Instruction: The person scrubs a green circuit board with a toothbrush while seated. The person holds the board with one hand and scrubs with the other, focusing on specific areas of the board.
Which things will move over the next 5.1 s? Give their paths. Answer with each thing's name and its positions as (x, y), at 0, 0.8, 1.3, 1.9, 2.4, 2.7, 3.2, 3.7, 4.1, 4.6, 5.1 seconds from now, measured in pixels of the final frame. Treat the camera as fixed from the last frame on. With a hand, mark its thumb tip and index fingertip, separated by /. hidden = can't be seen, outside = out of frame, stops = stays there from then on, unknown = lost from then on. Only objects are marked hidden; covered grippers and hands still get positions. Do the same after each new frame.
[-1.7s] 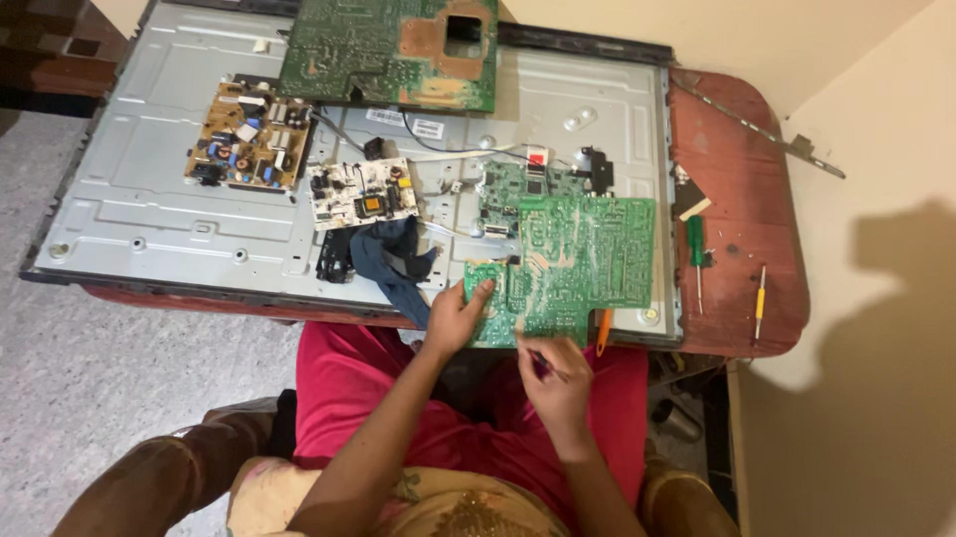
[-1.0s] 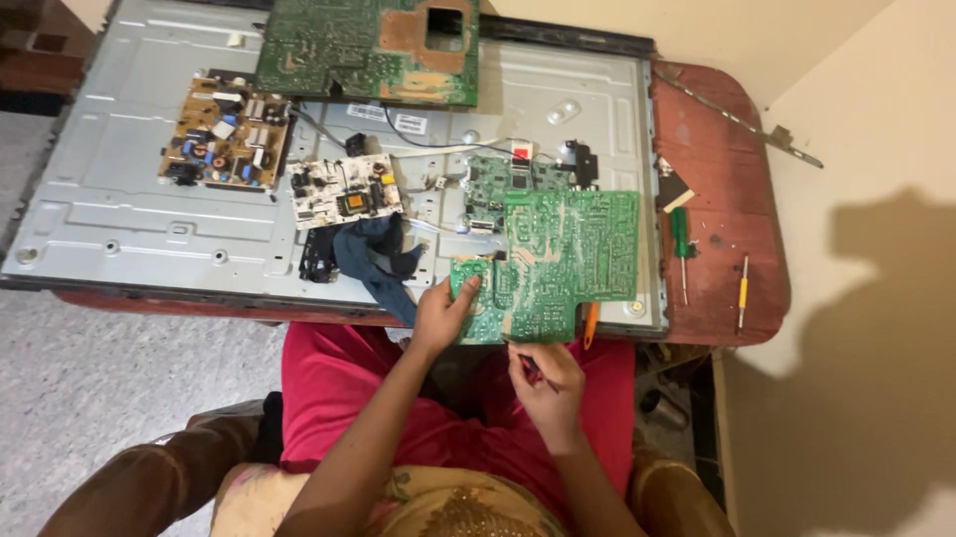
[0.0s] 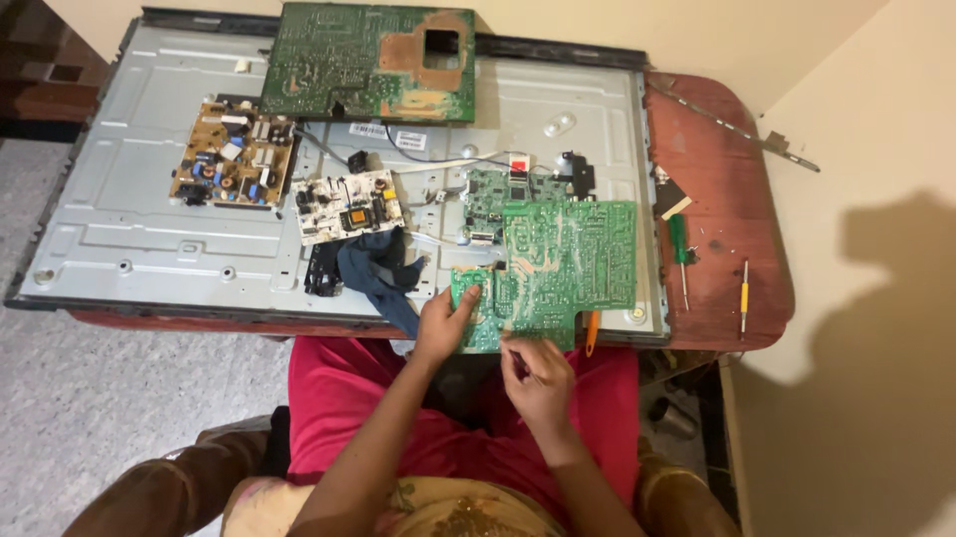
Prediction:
toothbrush: (518, 359) (534, 357) (539, 365) (546, 343) (550, 337) (551, 335) (540, 342) (547, 337) (539, 339) stops
right hand: (508, 346)/(512, 341) (515, 340)/(517, 339) (514, 355)/(513, 347) (518, 341)/(516, 338) (522, 333)/(519, 326) (518, 332)/(515, 324) (513, 342)/(510, 332) stops

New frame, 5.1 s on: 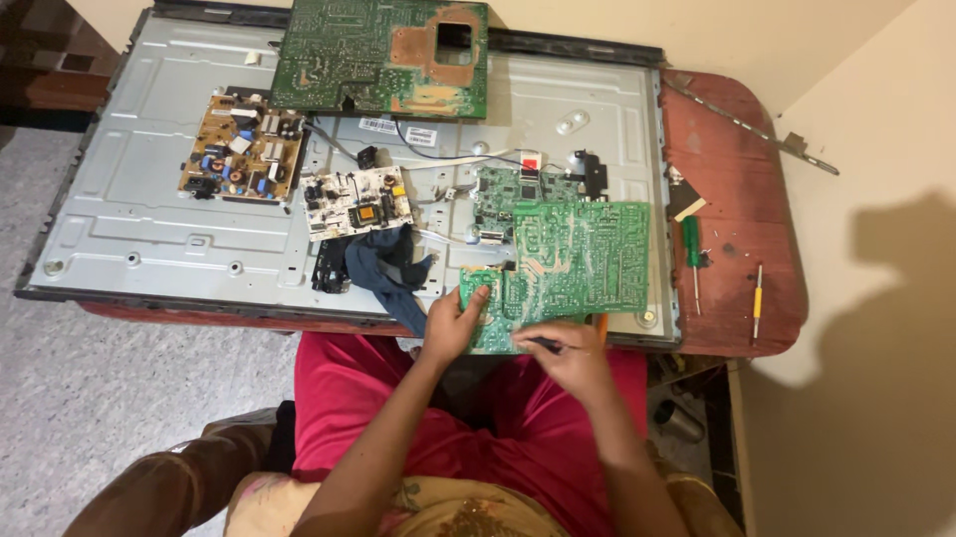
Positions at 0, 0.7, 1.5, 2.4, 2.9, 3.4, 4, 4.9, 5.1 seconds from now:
toothbrush: (548, 345) (550, 345) (563, 339) (553, 344) (546, 332) (557, 332) (548, 328) stops

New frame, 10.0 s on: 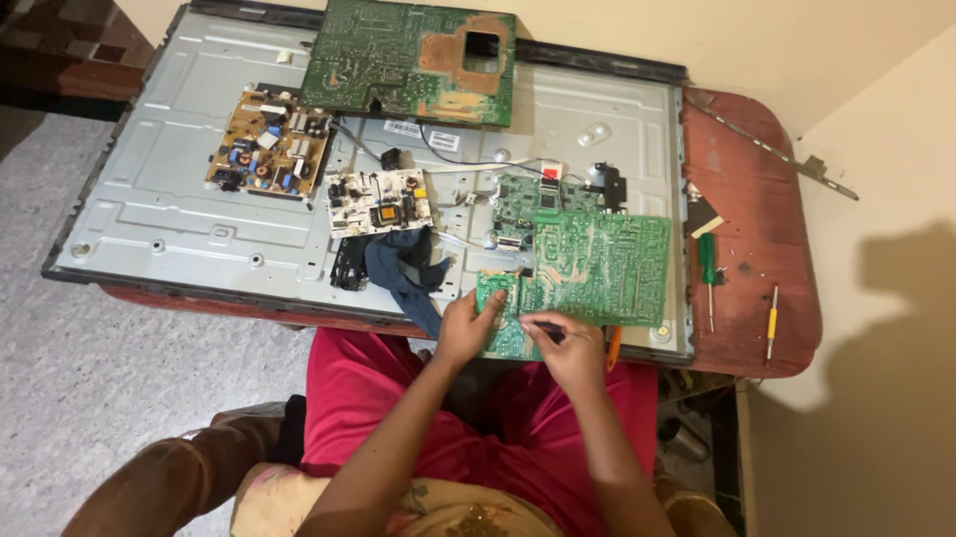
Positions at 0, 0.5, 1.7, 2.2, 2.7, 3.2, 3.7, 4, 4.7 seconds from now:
toothbrush: (550, 328) (545, 325) (551, 339) (550, 339) (552, 329) (555, 337) (548, 351) (548, 344) (547, 340)

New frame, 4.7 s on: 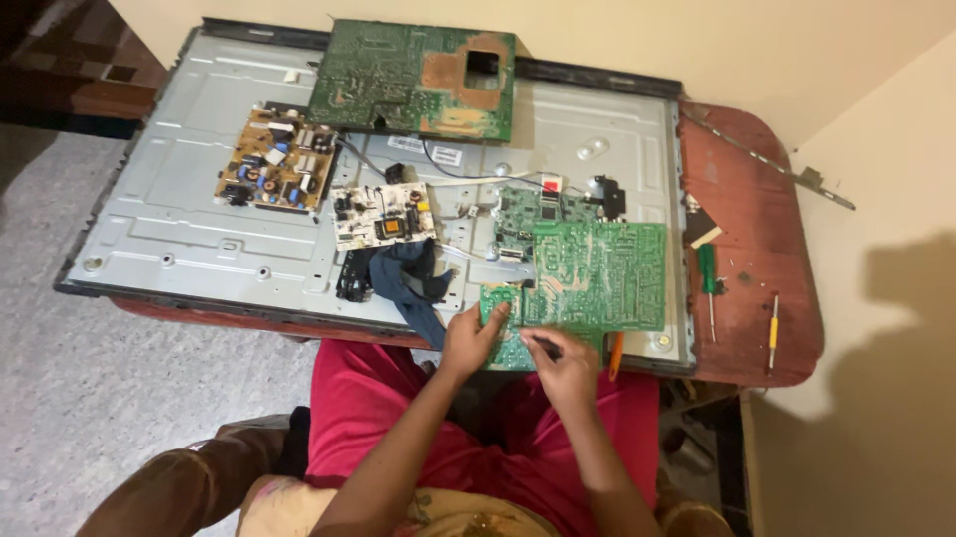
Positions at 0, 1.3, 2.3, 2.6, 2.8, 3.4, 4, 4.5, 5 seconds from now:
toothbrush: (548, 346) (558, 363) (555, 367) (553, 373) (554, 358) (553, 363) (559, 384) (558, 372) (556, 366)
right hand: (527, 341)/(527, 334) (536, 354)/(536, 346) (533, 359)/(533, 352) (533, 360)/(534, 351) (533, 348)/(533, 342) (531, 351)/(532, 342) (537, 374)/(539, 365) (534, 364)/(533, 357) (534, 356)/(534, 348)

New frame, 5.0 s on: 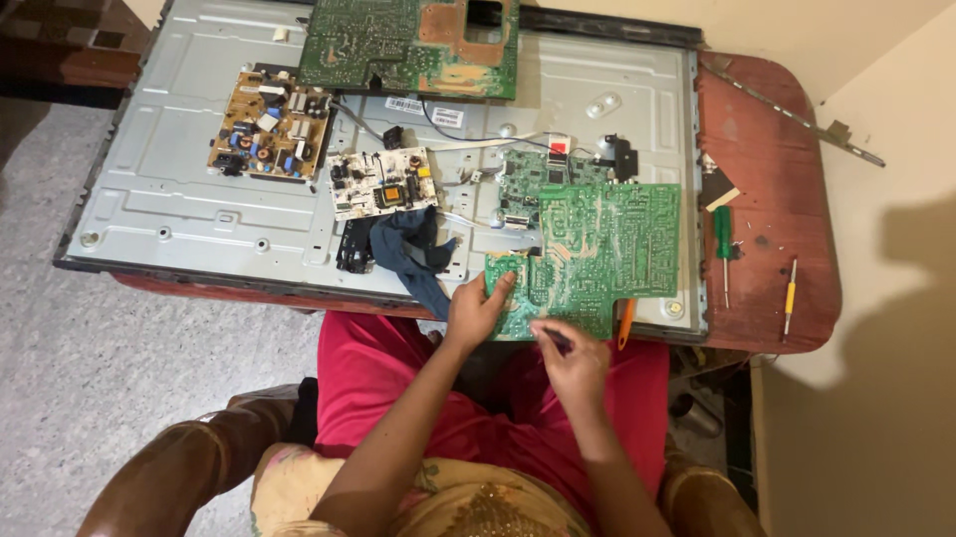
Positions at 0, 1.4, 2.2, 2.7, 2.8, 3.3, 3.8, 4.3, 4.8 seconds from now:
toothbrush: (559, 339) (565, 347) (556, 352) (555, 358) (554, 356) (559, 353) (559, 347) (557, 351) (559, 339)

